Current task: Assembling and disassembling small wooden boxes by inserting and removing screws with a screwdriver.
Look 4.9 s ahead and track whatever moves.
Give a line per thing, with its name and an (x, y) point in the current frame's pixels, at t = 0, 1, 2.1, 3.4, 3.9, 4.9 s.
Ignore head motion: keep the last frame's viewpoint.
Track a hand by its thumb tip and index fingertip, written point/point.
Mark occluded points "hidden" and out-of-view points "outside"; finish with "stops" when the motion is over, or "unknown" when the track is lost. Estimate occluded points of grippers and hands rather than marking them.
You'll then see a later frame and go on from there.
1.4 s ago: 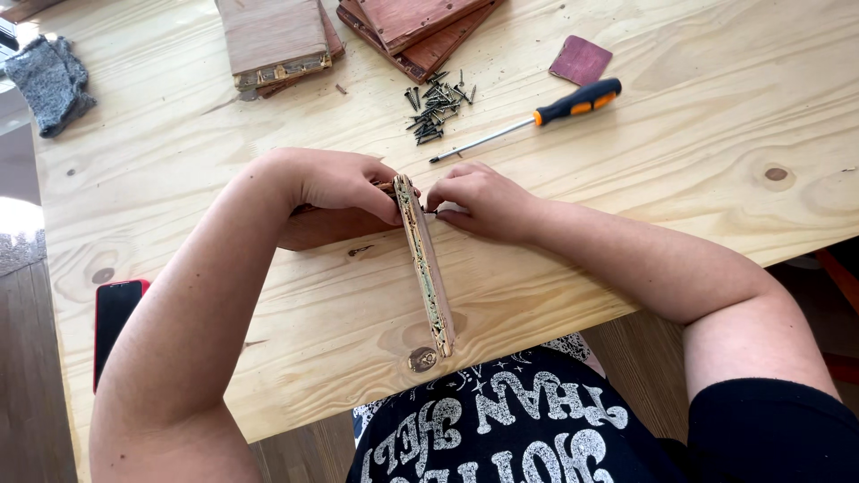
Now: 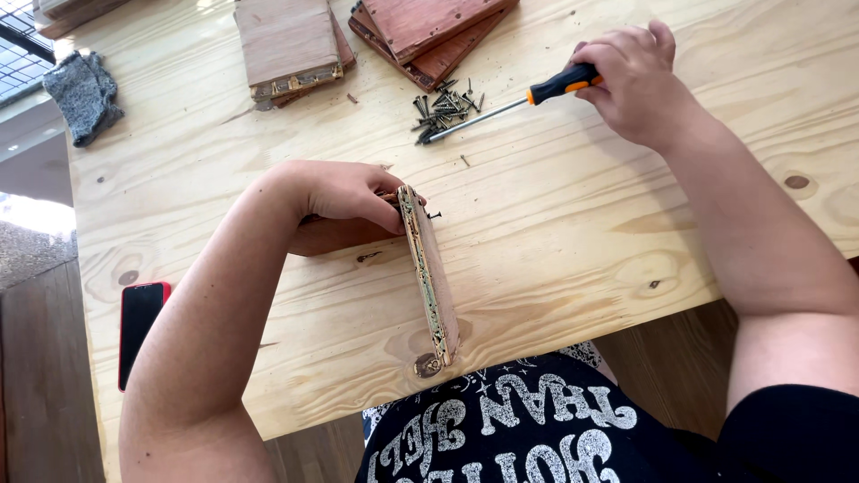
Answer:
black and orange screwdriver: (542, 93) (587, 136) (576, 170) (576, 175) (575, 172) (565, 165)
left hand: (401, 229)/(407, 226) (400, 226)/(432, 213) (401, 228)/(425, 217) (402, 228)/(428, 218) (405, 229)/(430, 220) (405, 230)/(401, 230)
right hand: (579, 96)/(578, 69) (631, 144)/(637, 118) (618, 172)/(617, 145) (643, 148)/(634, 148) (649, 140)/(640, 144) (621, 121)/(626, 141)

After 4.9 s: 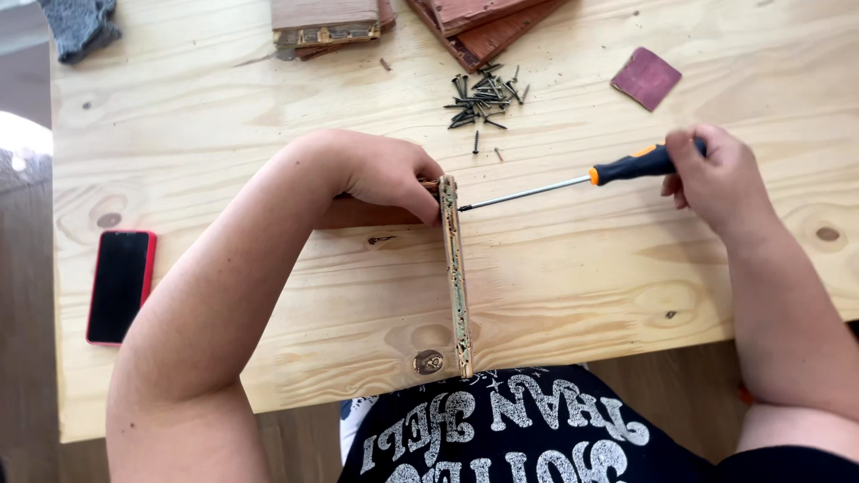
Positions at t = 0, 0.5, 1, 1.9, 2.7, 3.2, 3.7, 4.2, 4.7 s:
L-shaped wooden panel assembly: (452, 250) (470, 250) (465, 254) (449, 252) (450, 254) (448, 255) (445, 253) (444, 252) (448, 245)
right hand: (670, 136)/(668, 158) (679, 161)/(684, 138) (675, 159)/(680, 145) (693, 143)/(673, 164) (685, 145)/(679, 158) (681, 150)/(677, 174) (679, 170)/(674, 167) (676, 153)/(667, 170) (678, 155)/(675, 154)

